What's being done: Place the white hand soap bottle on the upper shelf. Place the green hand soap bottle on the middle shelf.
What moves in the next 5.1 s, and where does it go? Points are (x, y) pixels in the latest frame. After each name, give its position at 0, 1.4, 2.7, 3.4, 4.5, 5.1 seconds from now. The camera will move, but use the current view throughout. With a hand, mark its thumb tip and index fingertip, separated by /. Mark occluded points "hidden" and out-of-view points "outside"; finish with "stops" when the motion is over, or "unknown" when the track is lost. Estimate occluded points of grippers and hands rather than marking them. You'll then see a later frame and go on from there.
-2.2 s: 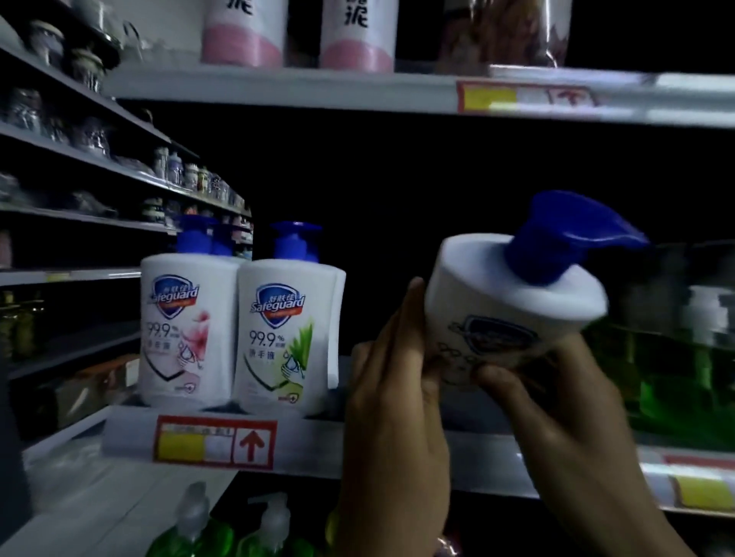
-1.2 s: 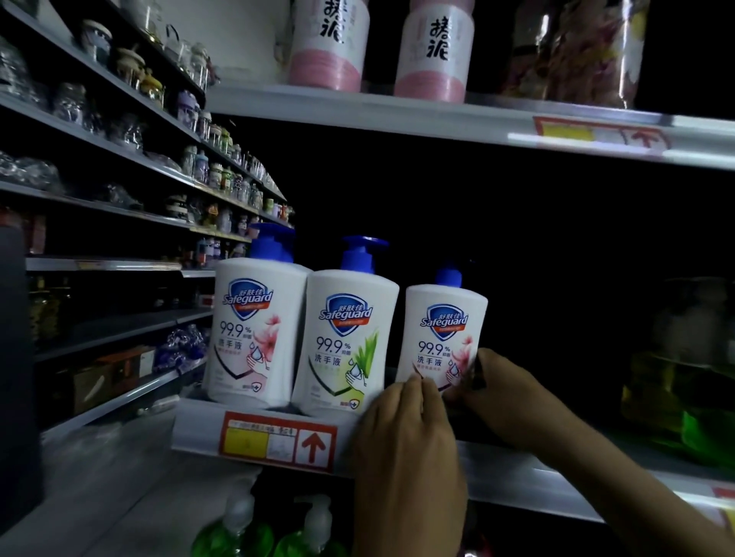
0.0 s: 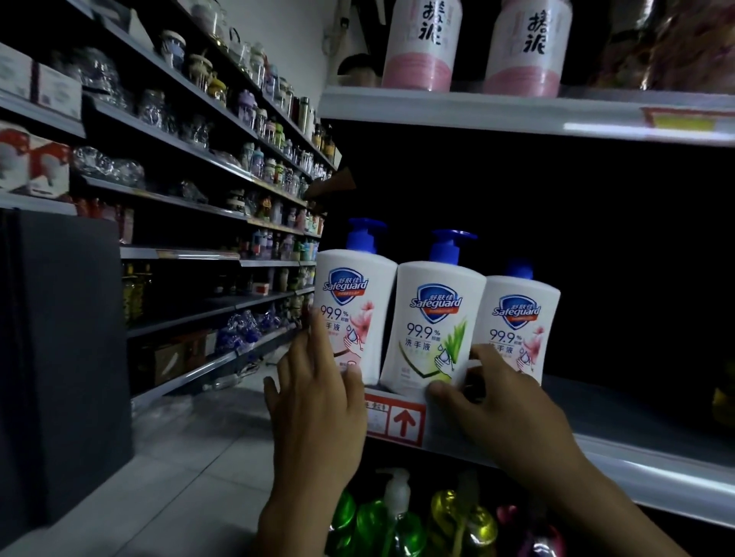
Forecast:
left hand: (352, 360)/(311, 304) outside outside outside/(454, 542) outside/(416, 508) outside
right hand: (426, 380)/(453, 360) outside outside outside/(500, 544) outside/(448, 526) outside

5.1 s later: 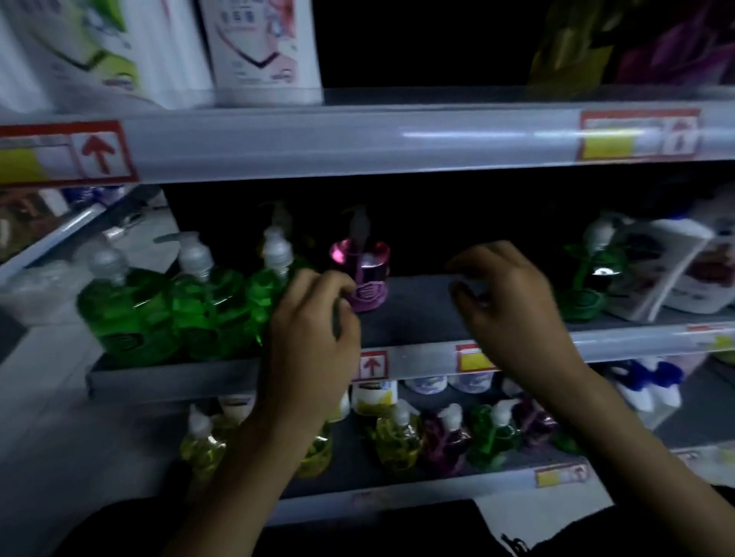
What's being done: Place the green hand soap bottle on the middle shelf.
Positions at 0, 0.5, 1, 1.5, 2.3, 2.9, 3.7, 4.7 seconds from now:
green hand soap pump bottle: (588, 279) (576, 280) (552, 282) (504, 285) (91, 357) (115, 306) (122, 315) (122, 315)
green hand soap pump bottle: (126, 314) (126, 314) (126, 314) (126, 314) (126, 314) (127, 259) (151, 257) (151, 264)
left hand: (339, 298)/(350, 286) (517, 301)/(520, 258) (518, 302)/(512, 249) (506, 313)/(473, 240) (90, 403)/(41, 327) (115, 347)/(81, 283) (110, 250)/(134, 248) (159, 332)/(164, 294)
right hand: (459, 290)/(448, 269) (568, 309)/(595, 265) (590, 317)/(595, 264) (531, 303)/(541, 238) (106, 377)/(110, 296) (127, 326)/(126, 254) (227, 341)/(180, 262) (307, 318)/(310, 259)

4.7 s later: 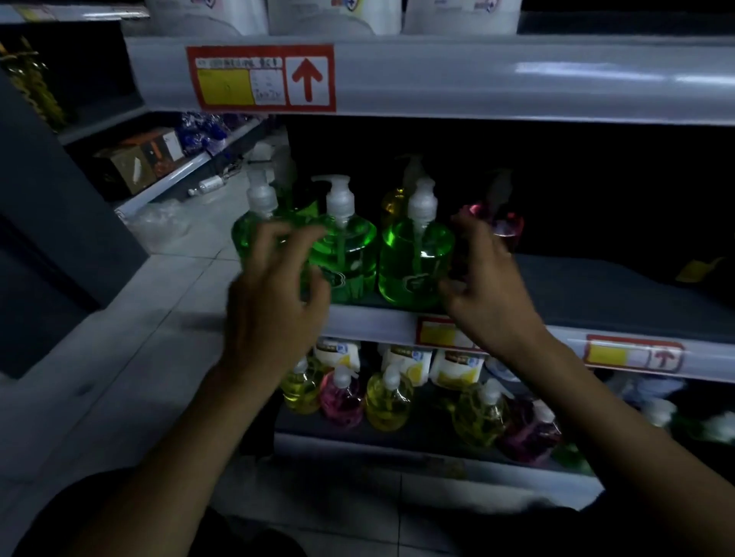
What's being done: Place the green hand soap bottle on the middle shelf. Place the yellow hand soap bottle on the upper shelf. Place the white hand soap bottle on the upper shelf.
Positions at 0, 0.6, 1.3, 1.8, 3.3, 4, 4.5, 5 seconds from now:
yellow hand soap pump bottle: (481, 418) (481, 418) (480, 410) (472, 434) outside outside outside outside
left hand: (311, 267)/(320, 231) (372, 267)/(375, 225) (479, 417)/(479, 396) (474, 474)/(481, 430) outside outside outside outside
right hand: (437, 278)/(450, 218) (449, 296)/(452, 229) (509, 400)/(493, 368) (481, 408)/(489, 393) outside outside outside outside

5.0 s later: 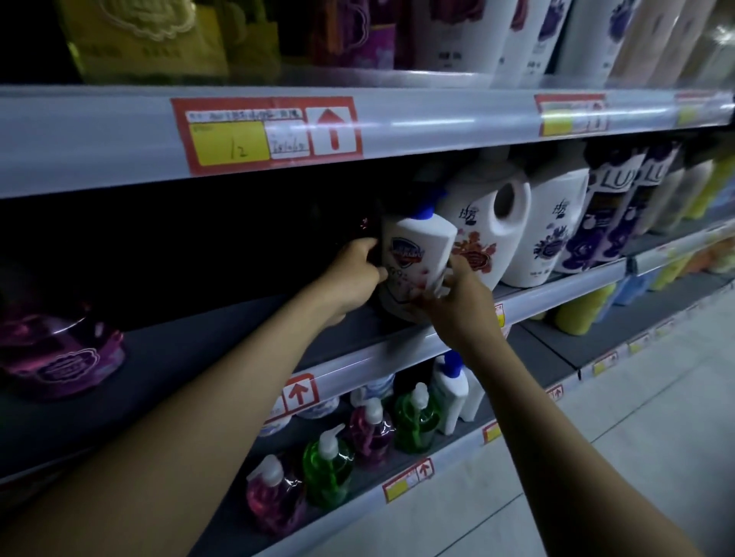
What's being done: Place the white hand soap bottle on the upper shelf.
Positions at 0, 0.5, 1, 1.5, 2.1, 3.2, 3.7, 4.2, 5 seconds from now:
white Safeguard soap bottle with pink flower label: (413, 264) (379, 265) outside outside outside hidden hidden hidden hidden
white Safeguard soap bottle with green aloe label: (449, 393) (449, 393) (449, 393) (449, 393) (449, 393) (449, 393) (448, 390) (456, 390) (442, 417)
left hand: (379, 272)/(378, 244) (323, 279)/(308, 236) unknown
right hand: (413, 292)/(434, 266) (362, 307)/(368, 255) unknown

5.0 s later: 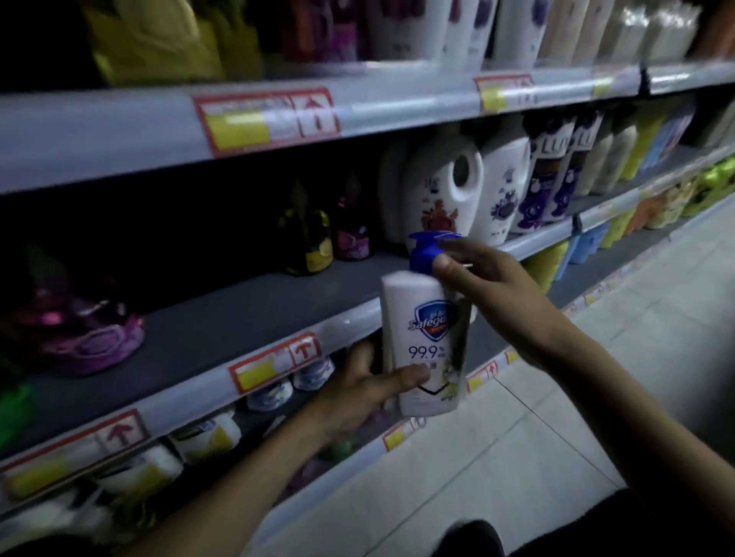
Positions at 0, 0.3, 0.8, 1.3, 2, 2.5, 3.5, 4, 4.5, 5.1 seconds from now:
white Safeguard soap bottle with green aloe label: (425, 339) (324, 278) outside outside outside stops
white Safeguard soap bottle with green aloe label: (451, 360) (451, 360) (451, 360) (451, 360) (451, 360) (451, 360) (455, 365) (420, 373) (351, 293) outside
left hand: (432, 372)/(424, 340) (313, 303)/(324, 265) outside outside outside (370, 380)/(370, 368) (457, 385)/(448, 363) (421, 386)/(420, 364) (367, 327)/(353, 271) unknown
right hand: (431, 259)/(425, 250) (325, 214)/(360, 141) unknown

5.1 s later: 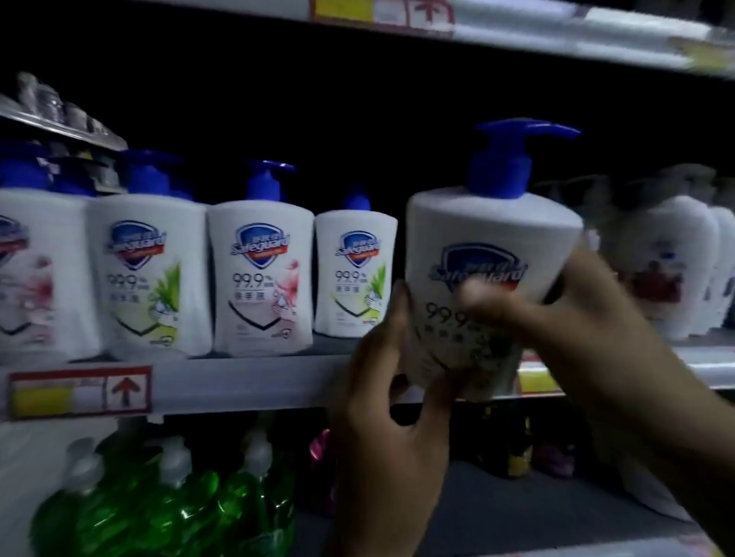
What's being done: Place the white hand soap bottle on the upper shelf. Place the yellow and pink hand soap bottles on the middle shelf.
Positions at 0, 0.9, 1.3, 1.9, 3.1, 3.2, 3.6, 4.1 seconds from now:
white Safeguard soap bottle with green aloe label: (482, 289) (360, 274) (360, 272) (375, 329) stops
pink hand soap pump bottle: (322, 465) (322, 465) (322, 465) (348, 458) (410, 464) stops
yellow hand soap pump bottle: (505, 442) (505, 442) (505, 442) (505, 442) (495, 448) (495, 450) (493, 485) (493, 485)
left hand: (465, 370)/(406, 280) (343, 340)/(338, 300) (334, 344)/(333, 306) (374, 470)/(364, 444) (478, 480)/(470, 443) (482, 482)/(478, 450) (468, 490)/(459, 460) (468, 476)/(475, 463)
right hand: (450, 297)/(467, 216) (344, 324)/(364, 253) (366, 319)/(382, 256) (523, 480)/(518, 467) (523, 464)/(517, 442) (510, 470)/(508, 441) (560, 467)/(547, 437) (516, 440)/(510, 433)

